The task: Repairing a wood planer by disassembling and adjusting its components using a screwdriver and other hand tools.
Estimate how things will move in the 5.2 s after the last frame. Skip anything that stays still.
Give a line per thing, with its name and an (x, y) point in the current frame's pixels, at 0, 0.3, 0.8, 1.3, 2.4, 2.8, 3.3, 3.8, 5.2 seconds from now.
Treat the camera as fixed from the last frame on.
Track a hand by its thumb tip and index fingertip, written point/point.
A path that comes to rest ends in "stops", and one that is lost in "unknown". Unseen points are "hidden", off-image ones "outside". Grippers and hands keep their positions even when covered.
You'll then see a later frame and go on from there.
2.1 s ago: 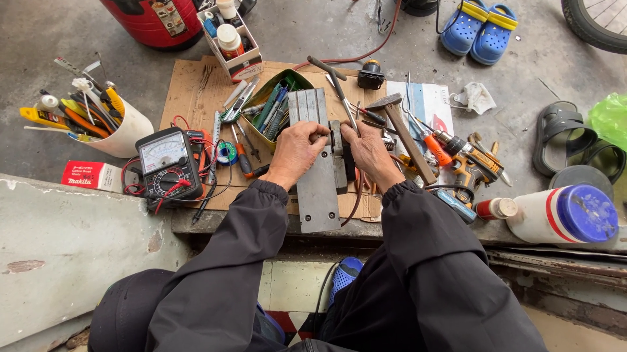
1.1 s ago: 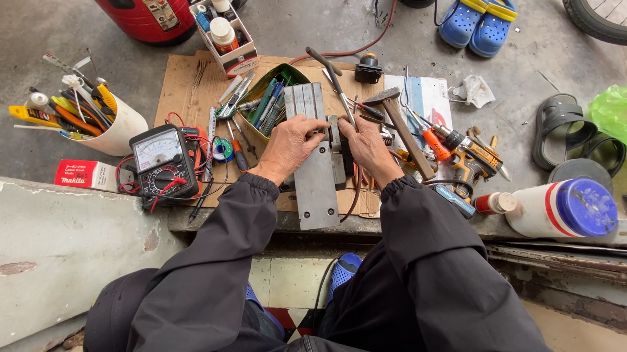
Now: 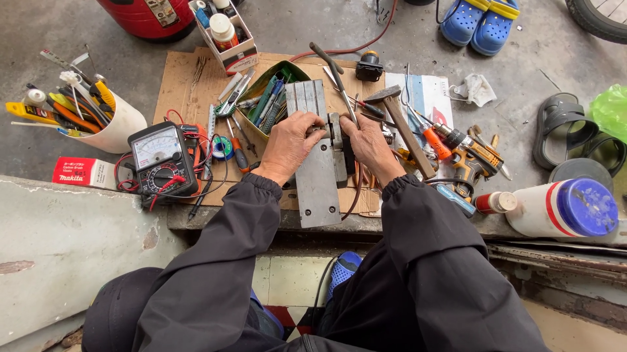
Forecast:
electric wood planer: (316, 160) (316, 160) (316, 160) (316, 160) (325, 149) (330, 151) (329, 151) (327, 152) (336, 152)
T-handle socket wrench: (346, 96) (351, 97) (358, 99) (356, 102) (351, 110) (353, 110) (350, 110) (348, 111) (392, 137)
small dark bolt: (319, 128) (287, 154) (244, 187) hidden (242, 193) stops
metal planer blade holder with holes: hidden (313, 130) (313, 130) (313, 130) (313, 130) (316, 133) (315, 133) (313, 134) (330, 140)
left hand: (326, 134)/(324, 128) (269, 96)/(268, 94) (244, 176)/(241, 172) (272, 144)/(274, 137) (333, 138)/(288, 134) (335, 132)/(289, 133) (331, 135)/(290, 132) (330, 135)/(287, 133) (349, 149)/(307, 131)
right hand: (339, 120)/(337, 120) (349, 114)/(344, 116) (352, 111)/(350, 112) (351, 113)/(348, 115) (344, 119)/(341, 118) (345, 120)/(339, 123) (343, 120)/(338, 125) (339, 119)/(336, 121) (372, 138)/(377, 134)

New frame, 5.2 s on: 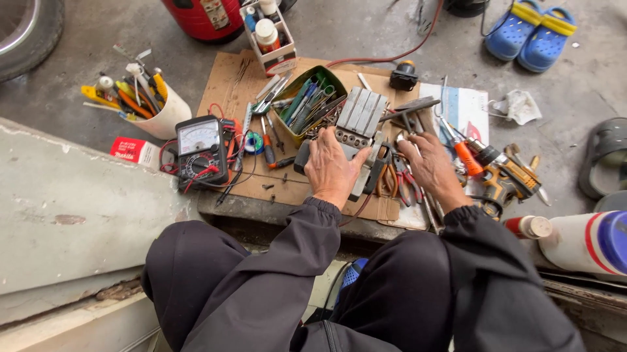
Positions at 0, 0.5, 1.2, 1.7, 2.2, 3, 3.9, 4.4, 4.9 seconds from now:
electric wood planer: (351, 147) (351, 149) (352, 149) (356, 149) (358, 148) (347, 150) (332, 153) (334, 152) (269, 181)
metal planer blade holder with holes: (352, 139) (353, 141) (355, 142) (353, 142) (354, 140) (292, 156) (263, 175) (252, 186) (233, 202)
left hand: (371, 149)/(333, 130) (372, 150)/(335, 132) (370, 150)/(337, 131) (365, 152)/(333, 130) (365, 151)/(333, 126) (265, 153)/(292, 152) (241, 171)/(275, 159) (228, 177)/(266, 170) (213, 195)/(257, 184)
right hand: (396, 141)/(404, 139) (385, 149)/(384, 145) (382, 153)/(386, 144) (381, 151)/(384, 144) (382, 148)/(384, 141) (381, 138)/(384, 135) (385, 130)/(393, 133) (387, 124)/(402, 126) (377, 138)/(399, 112)

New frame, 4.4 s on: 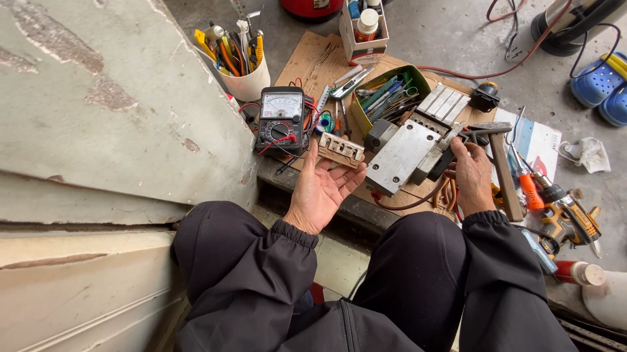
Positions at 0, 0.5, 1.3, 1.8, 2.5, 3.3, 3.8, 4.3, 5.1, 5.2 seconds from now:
electric wood planer: (415, 143) (420, 131) stops
metal planer blade holder with holes: (341, 151) (338, 155) (328, 160) (328, 161) (327, 162) (334, 165) (334, 166) (332, 166) (331, 169) (331, 172)
left hand: (311, 140)/(344, 144) (306, 149)/(344, 151) (296, 151)/(330, 157) (300, 154)/(330, 156) (309, 158)/(327, 156) (318, 166)/(306, 144) (315, 170)/(315, 154) (315, 170)/(313, 154) (314, 174)/(314, 158) (318, 173)/(317, 161)
right hand: (455, 135)/(464, 142) (469, 136)/(489, 121) (371, 156)/(364, 147) (351, 167)/(350, 149) (333, 183)/(333, 149) (362, 166)/(360, 150) (359, 169)/(357, 152) (353, 170)/(351, 157) (354, 172)/(353, 163) (354, 173)/(353, 165)

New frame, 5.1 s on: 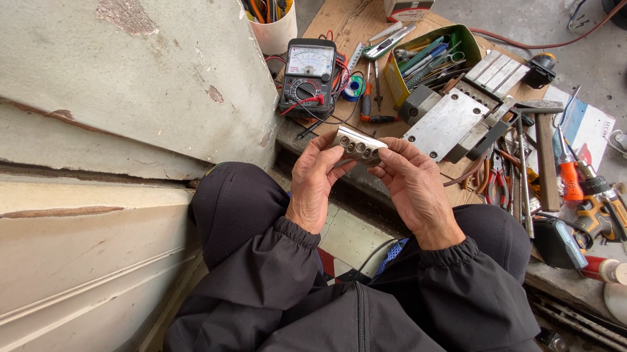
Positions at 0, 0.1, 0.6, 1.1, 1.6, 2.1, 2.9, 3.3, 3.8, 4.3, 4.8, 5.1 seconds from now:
metal planer blade holder with holes: (359, 146) (358, 149) (359, 151) (359, 152) (360, 151) (360, 151) (350, 157) (358, 157) (371, 158) (364, 152) (377, 139) (370, 148)
orange-handled screwdriver: (568, 171) (568, 171) (568, 171) (568, 171) (568, 171) (568, 171) (568, 171) (568, 171) (568, 171) (546, 186) (571, 184) outside
left hand: (340, 149)/(340, 133) (344, 149)/(344, 135) (349, 147)/(348, 148) (346, 146)/(348, 148) (329, 142)/(347, 149) (329, 143)/(346, 144) (346, 156)/(346, 152) (359, 161)/(356, 155) (367, 159)/(366, 155) (361, 155)/(360, 148) (374, 143)/(372, 136) (366, 155)/(368, 146)
right hand: (384, 151)/(382, 142) (383, 153)/(382, 143) (390, 146)/(386, 140) (390, 145)/(386, 140) (392, 145)/(388, 139) (391, 147)/(388, 141) (533, 212)/(543, 198) (470, 227)/(484, 215) (541, 221)/(554, 211) (544, 201)/(559, 192) (565, 193)/(576, 201) outside

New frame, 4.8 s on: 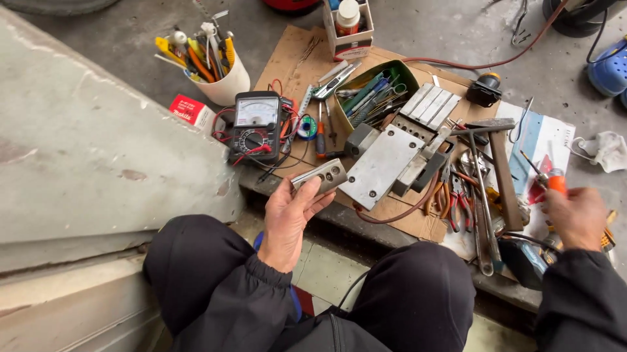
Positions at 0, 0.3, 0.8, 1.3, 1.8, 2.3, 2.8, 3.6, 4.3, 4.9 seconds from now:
metal planer blade holder with holes: (319, 178) (312, 189) (303, 226) (310, 221) (314, 212) (306, 189) (309, 191) (310, 176) (318, 190) (304, 171)
orange-handled screwdriver: (556, 183) (605, 243) (373, 213) (365, 206) (367, 205) (340, 226) (339, 226) (345, 227) (340, 216) (354, 231)
left hand: (314, 185)/(317, 175) (307, 198)/(312, 185) (308, 238)/(308, 228) (309, 239)/(290, 195) (302, 222)/(298, 190) (304, 191)/(303, 167) (306, 191)/(307, 170) (302, 176)/(305, 159) (310, 182)/(314, 166) (294, 170)/(296, 153)
right hand: (553, 193)/(567, 200) (601, 255)/(617, 217) (363, 203)/(361, 216) (339, 215)/(351, 209) (338, 213)/(352, 208) (339, 236)/(341, 213) (337, 237)/(339, 209) (341, 238)/(344, 210) (335, 225)/(339, 200) (348, 239)/(353, 216)

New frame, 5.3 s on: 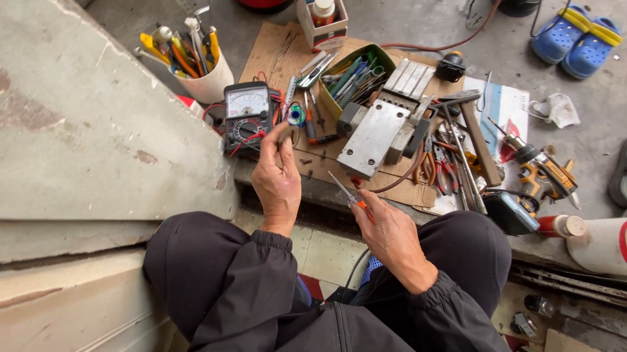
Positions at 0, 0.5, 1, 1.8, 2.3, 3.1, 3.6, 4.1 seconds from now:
metal planer blade holder with holes: (287, 135) (320, 181) (317, 181) (290, 180) (299, 174) (310, 185) (327, 194) (328, 196)
orange-handled screwdriver: (358, 203) (377, 213) (384, 220) (361, 216) (364, 213) (374, 215) (355, 198) (357, 200)
left hand: (289, 142)/(286, 123) (322, 186)/(318, 179) (320, 183)/(318, 176) (283, 176)/(279, 168) (300, 185)/(284, 166) (302, 180)/(301, 174) (308, 187)/(316, 178) (304, 185)/(319, 178)
right hand: (354, 209)/(357, 193) (377, 222)/(385, 205) (381, 227)/(390, 209) (356, 221)/(364, 210) (359, 222)/(370, 212) (358, 211)/(362, 225) (340, 205)/(343, 204) (342, 206)/(345, 206)

